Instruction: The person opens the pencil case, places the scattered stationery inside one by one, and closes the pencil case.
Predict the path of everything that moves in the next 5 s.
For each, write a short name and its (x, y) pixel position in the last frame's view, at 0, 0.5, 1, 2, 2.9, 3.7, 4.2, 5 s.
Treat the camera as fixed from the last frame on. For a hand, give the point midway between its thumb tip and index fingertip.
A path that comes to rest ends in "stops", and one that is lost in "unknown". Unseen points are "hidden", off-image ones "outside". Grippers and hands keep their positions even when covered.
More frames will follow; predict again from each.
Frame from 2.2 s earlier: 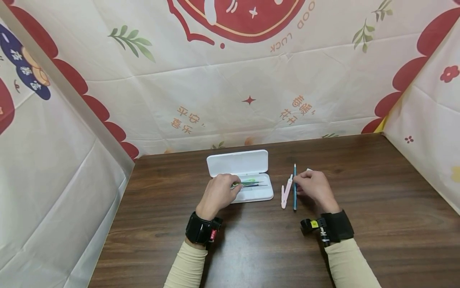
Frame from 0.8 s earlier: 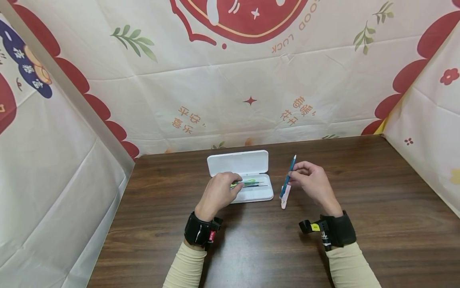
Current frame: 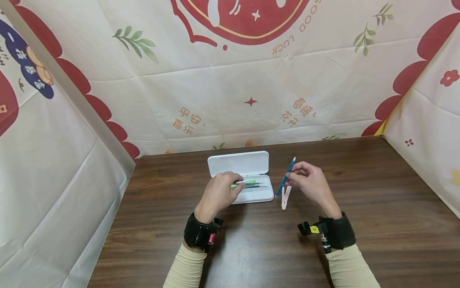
blue pencil: (286, 177) (284, 176) (282, 176) (281, 176) (279, 177) (271, 181) (267, 182) (261, 181)
right hand: (296, 172) (294, 173) (293, 174) (291, 174) (289, 174) (281, 178) (277, 179) (270, 182)

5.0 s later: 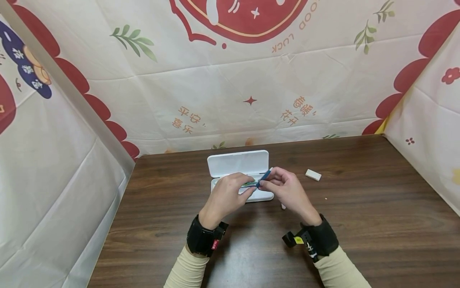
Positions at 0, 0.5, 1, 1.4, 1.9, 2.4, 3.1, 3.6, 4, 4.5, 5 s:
blue pencil: (261, 181) (260, 180) (258, 180) (257, 180) (256, 179) (256, 179) (247, 176) (244, 174) (244, 173) (240, 174) (238, 174)
left hand: (262, 186) (263, 186) (262, 185) (262, 185) (262, 184) (261, 183) (253, 178) (248, 177) (248, 176) (244, 178) (242, 178)

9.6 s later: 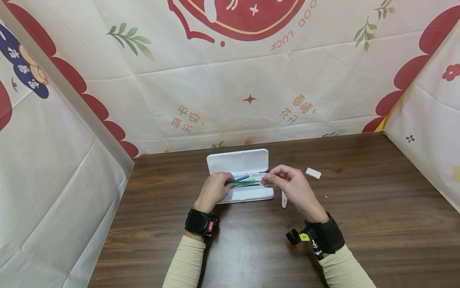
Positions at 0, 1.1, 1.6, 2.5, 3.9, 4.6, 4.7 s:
right hand: (274, 177) (274, 177) (274, 177) (283, 175) (296, 184) (295, 191) (295, 191)

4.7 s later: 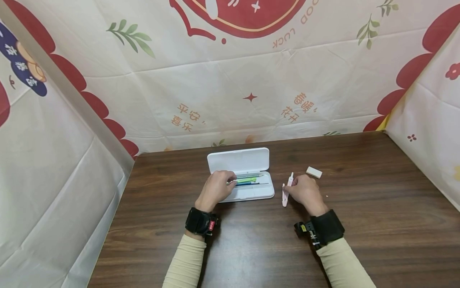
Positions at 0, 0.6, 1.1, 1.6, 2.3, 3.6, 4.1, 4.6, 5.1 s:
pink drawing compass: (287, 190) (288, 189) (288, 188) (287, 187) (288, 184) (283, 182) (279, 184) (274, 187) (271, 189)
left hand: (244, 181) (244, 181) (244, 181) (245, 181) (249, 182) (259, 185) (265, 187) (267, 189) (269, 191)
right hand: (296, 190) (294, 191) (294, 193) (294, 192) (295, 185) (290, 181) (285, 183) (280, 184) (277, 186)

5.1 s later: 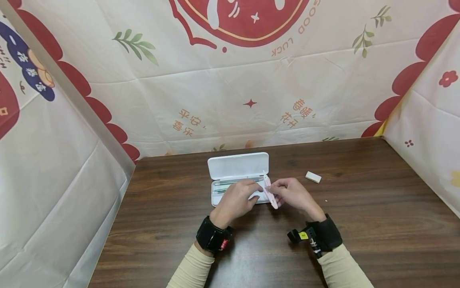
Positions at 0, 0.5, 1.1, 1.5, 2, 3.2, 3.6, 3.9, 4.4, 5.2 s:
pink drawing compass: (270, 191) (268, 194) (266, 196) (264, 198) (262, 197) (248, 187) (246, 187) (244, 187) (242, 187) (240, 188)
left hand: (268, 194) (270, 195) (269, 196) (270, 195) (267, 196) (251, 187) (250, 187) (249, 187) (247, 188) (244, 191)

